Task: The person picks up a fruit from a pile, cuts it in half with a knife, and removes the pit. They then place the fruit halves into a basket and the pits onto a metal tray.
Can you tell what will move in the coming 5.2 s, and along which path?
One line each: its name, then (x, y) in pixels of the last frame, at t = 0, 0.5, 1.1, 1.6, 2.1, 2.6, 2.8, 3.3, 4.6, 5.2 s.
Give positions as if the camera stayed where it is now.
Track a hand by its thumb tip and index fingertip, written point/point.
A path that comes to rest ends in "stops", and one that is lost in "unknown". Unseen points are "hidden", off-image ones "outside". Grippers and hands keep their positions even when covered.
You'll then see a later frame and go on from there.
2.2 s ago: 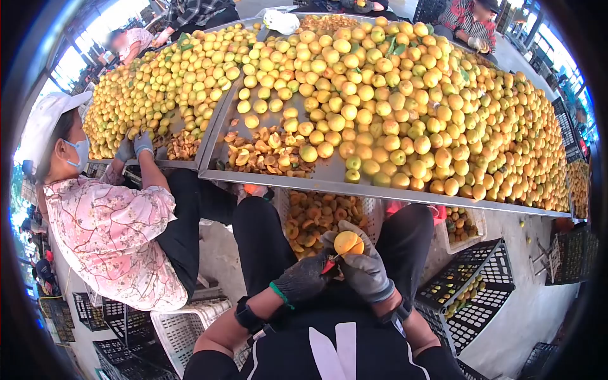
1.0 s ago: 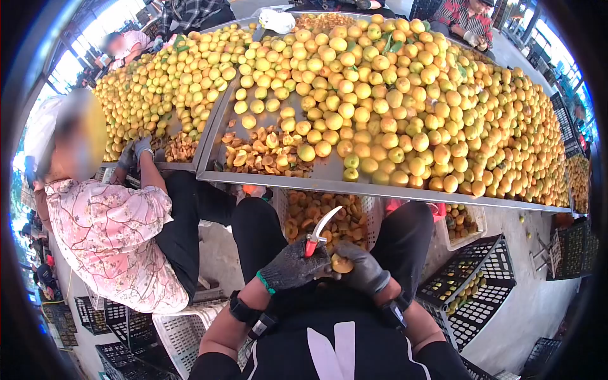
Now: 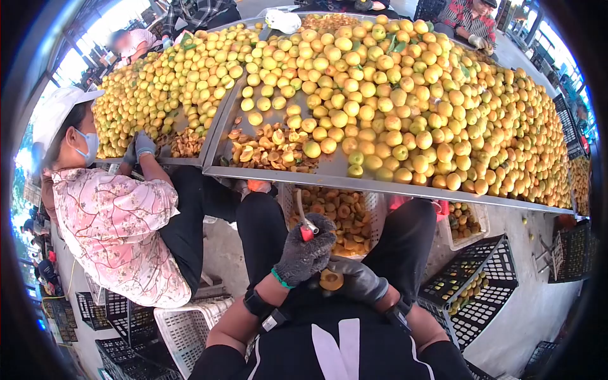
curved knife with red handle: (306, 228) (290, 216) (280, 225) (274, 224) (282, 226) (295, 216) (288, 202) (219, 164) (305, 225) (329, 240)
orange apricot: (331, 279) (338, 263) (339, 262) (336, 264) (333, 264) (337, 253) (332, 236) (309, 156) hidden hidden
yellow-orange apricot: (328, 145) (328, 145) (328, 145) (328, 145) (328, 145) (328, 145) (328, 145) (328, 145) (342, 146) (349, 235)
left hand: (329, 240)/(324, 225) (311, 215)/(306, 206) (297, 218)/(299, 217) (290, 214)/(292, 216) (300, 219)/(302, 223) (307, 199)/(314, 210) (297, 182)/(304, 195) (220, 147)/(230, 150) (315, 228)/(316, 231) (330, 244)/(329, 244)
right hand: (333, 263)/(316, 263) (334, 257)/(331, 252) (333, 264)/(326, 249) (330, 267)/(328, 251) (327, 271)/(327, 252) (341, 249)/(337, 238) (332, 236)/(330, 219) (309, 141)/(310, 141) (345, 153)/(343, 132) (351, 222)/(338, 222)

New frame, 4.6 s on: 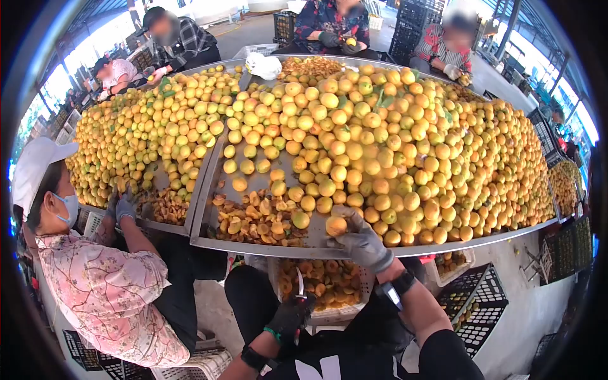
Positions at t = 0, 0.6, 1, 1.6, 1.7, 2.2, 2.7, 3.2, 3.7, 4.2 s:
curved knife with red handle: (301, 297) (328, 315) (327, 314) (332, 322) (333, 322) (337, 323) (341, 319) (342, 318) (338, 320) (335, 324)
yellow-orange apricot: (335, 226) (346, 306) (345, 314) (351, 322) (353, 323) (351, 322) (351, 322) (351, 317) (349, 319) (349, 322)
left hand: (312, 300)/(312, 301) (331, 320)/(328, 317) (329, 323)/(327, 313) (338, 329)/(329, 313) (337, 328)/(328, 312) (339, 332)/(333, 311) (346, 334)/(337, 304) (343, 329)/(336, 311) (338, 329)/(332, 320) (337, 332)/(331, 324)
right hand: (341, 238)/(337, 212) (349, 297)/(335, 298) (354, 306)/(340, 305) (359, 321)/(349, 314) (361, 321)/(352, 315) (356, 322)/(346, 312) (362, 315)/(352, 312) stops

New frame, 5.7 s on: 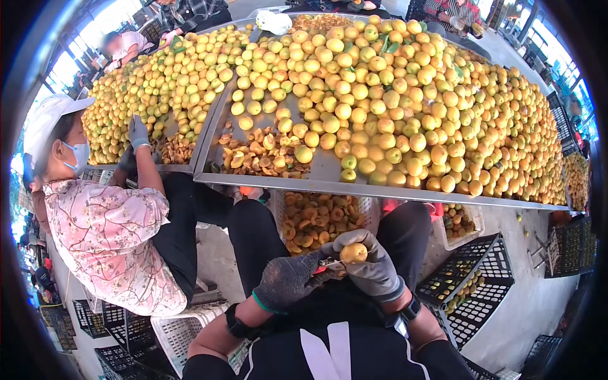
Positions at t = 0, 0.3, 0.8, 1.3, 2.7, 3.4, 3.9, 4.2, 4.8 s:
curved knife with red handle: (323, 267) (324, 268) (329, 258) (329, 261) (332, 260) (320, 248) (311, 240) (313, 237) (289, 224)
yellow-orange apricot: (353, 254) (352, 257) (347, 249) (345, 249) (346, 244) (346, 249) (354, 229) (348, 260) (327, 275)
left hand: (326, 277)/(325, 250) (319, 277)/(319, 255) (322, 268)/(320, 249) (337, 276)/(331, 256) (331, 271)/(327, 251) (330, 266)/(328, 254) (324, 255)/(320, 246) (327, 251)/(325, 243) (323, 238)/(321, 228)
right hand: (351, 268)/(347, 240) (352, 273)/(348, 247) (339, 256)/(334, 235) (349, 256)/(333, 235) (349, 251)/(334, 232) (346, 249)/(342, 241) (358, 230)/(358, 218) (350, 254)/(339, 249) (321, 264)/(313, 262)

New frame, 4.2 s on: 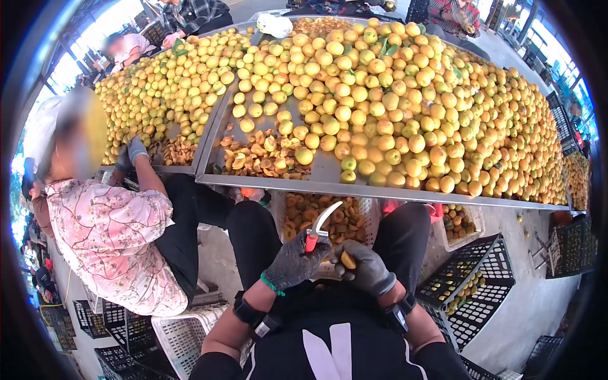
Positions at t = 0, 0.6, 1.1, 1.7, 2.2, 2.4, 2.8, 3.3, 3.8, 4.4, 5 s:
curved knife with red handle: (313, 237) (290, 223) (282, 227) (298, 229) (270, 228) (265, 228) (261, 229) (273, 230) (274, 215) (215, 162) (227, 173)
yellow-orange apricot: (348, 259) (327, 275) (334, 259) (328, 277) (326, 268) (324, 268) (323, 269) (323, 271) (320, 260) (291, 189) hidden
left hand: (327, 250)/(325, 242) (322, 238)/(321, 227) (306, 228)/(307, 221) (324, 238)/(327, 232) (292, 221)/(295, 227) (284, 221)/(296, 228) (280, 222)/(290, 230) (299, 227)/(300, 234) (298, 213)/(301, 221) (227, 154)/(237, 162) (237, 167)/(246, 172)
right hand: (349, 253)/(339, 248) (321, 263)/(313, 261) (343, 260)/(336, 244) (325, 263)/(313, 260) (329, 260)/(319, 251) (327, 267)/(315, 253) (322, 271)/(314, 253) (319, 276)/(317, 262) (314, 265)/(314, 254) (285, 177)/(282, 177) (323, 212)/(318, 203)

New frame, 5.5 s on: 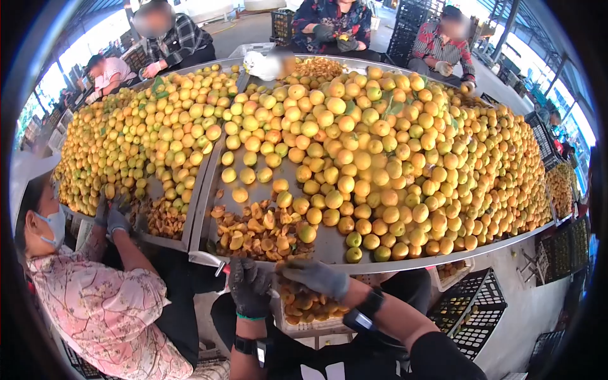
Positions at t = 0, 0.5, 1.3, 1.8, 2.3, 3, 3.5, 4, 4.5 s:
curved knife with red handle: (224, 268) (241, 269) hidden hidden (284, 334) (364, 332) (365, 352) (364, 347) (366, 352)
greenish-yellow apricot: hidden hidden hidden hidden (348, 341) (374, 343) (375, 356) (377, 340) (380, 346)
left hand: (235, 262)/(246, 267) (258, 263)/(257, 270) (316, 296)/(315, 289) (315, 343)/(307, 330) (293, 349)/(296, 339) (357, 350)/(357, 339) (362, 360)/(359, 351) (362, 356)/(357, 346) (370, 359)/(357, 355)
right hand: (286, 273)/(279, 268) (341, 200)/(340, 182) (330, 308)/(315, 289) (321, 358)/(304, 350) (334, 351)/(326, 338) (382, 331)/(370, 326) (383, 348)/(360, 340) (385, 325)/(369, 328) (390, 326)/(374, 339)

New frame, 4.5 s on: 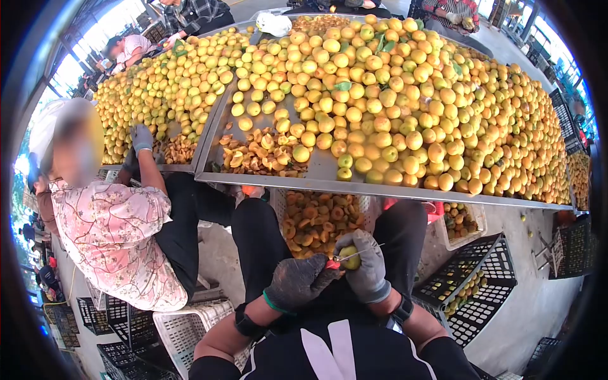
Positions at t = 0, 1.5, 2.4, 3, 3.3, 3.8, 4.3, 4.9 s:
curved knife with red handle: (334, 263) (331, 273) (307, 241) (326, 268) (326, 275) (330, 262) (326, 254) (326, 254)
greenish-yellow apricot: (350, 257) (346, 266) (365, 243) (362, 252) (359, 260) (350, 250) (342, 243) (344, 243)
left hand: (338, 273)/(325, 266) (341, 289)/(341, 265) (326, 252)/(309, 226) (341, 276)/(328, 257) (329, 279)/(327, 263) (328, 267)/(324, 250) (324, 260)/(321, 242) (318, 259)/(321, 241)
right hand: (362, 234)/(343, 248) (336, 281)/(341, 242) (367, 250)/(367, 224) (349, 270)/(359, 240) (347, 278)/(355, 249) (336, 259)/(337, 234) (347, 241)/(334, 228) (339, 247)/(334, 235)

